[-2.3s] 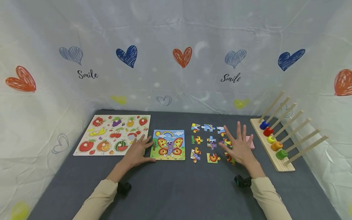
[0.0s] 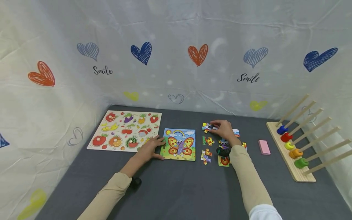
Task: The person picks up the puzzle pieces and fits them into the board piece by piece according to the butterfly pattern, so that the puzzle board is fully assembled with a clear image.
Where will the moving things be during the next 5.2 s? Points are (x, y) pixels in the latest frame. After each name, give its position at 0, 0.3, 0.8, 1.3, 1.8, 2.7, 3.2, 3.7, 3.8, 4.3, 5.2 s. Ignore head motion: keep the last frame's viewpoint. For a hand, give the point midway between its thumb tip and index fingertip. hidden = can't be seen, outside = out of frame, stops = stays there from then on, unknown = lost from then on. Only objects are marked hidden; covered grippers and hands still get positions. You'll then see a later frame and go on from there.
corner jigsaw piece with sun: (207, 127) (203, 126) (196, 131) (185, 134) (175, 134) (170, 133) stops
right hand: (209, 127) (206, 126) (198, 131) (188, 134) (178, 135) (171, 135) (172, 134) (172, 135) (172, 135) (172, 135) (220, 129)

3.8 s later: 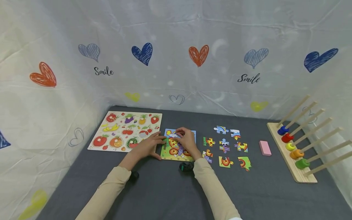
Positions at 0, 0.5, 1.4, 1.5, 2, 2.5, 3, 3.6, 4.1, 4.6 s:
blue jigsaw piece with rainbow: (221, 130) (221, 130) (221, 129) (221, 130) (221, 130) (219, 129) (213, 129) (214, 126) (207, 129) (196, 132)
right hand: (173, 135) (173, 135) (221, 129) (224, 129) (224, 129) (222, 129) (215, 128) (216, 128) (209, 130) (198, 132)

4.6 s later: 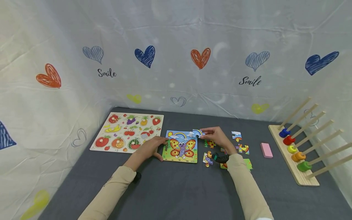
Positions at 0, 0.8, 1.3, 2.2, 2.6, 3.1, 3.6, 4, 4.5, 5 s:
blue jigsaw piece with rainbow: (197, 133) (180, 136) stops
right hand: (200, 134) (183, 136) (182, 136) (182, 136) (182, 135) (185, 134) (200, 130) (230, 130) (239, 133) (239, 134)

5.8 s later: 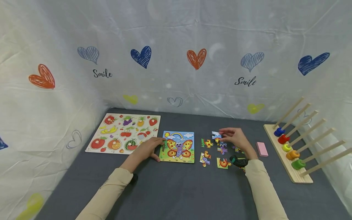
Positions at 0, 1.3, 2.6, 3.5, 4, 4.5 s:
corner jigsaw piece with cloud: (217, 136) (189, 136) stops
right hand: (219, 135) (189, 137) (188, 137) (185, 138) (187, 137) (189, 135)

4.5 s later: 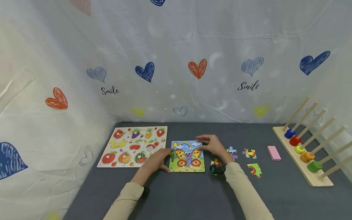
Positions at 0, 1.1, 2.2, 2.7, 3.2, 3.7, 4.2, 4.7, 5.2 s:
green jigsaw piece with yellow wing: hidden (215, 150) (217, 150) (215, 147) (212, 148) (202, 152) (193, 154) (179, 155) (179, 155)
right hand: (196, 143) (217, 147) (216, 150) (216, 148) (213, 148) (203, 152) (193, 153) (180, 156) (178, 155)

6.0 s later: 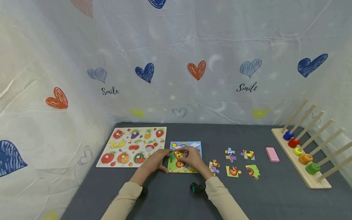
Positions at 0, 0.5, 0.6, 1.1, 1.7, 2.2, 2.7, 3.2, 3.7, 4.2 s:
jigsaw piece with purple butterfly face: (230, 155) (230, 155) (230, 155) (230, 155) (230, 155) (230, 154) (227, 155) (225, 155) (225, 153) (222, 150)
right hand: (176, 155) (178, 154) (181, 152) (212, 149) (231, 151) (232, 154) (228, 154) (227, 156) (228, 153) (226, 151)

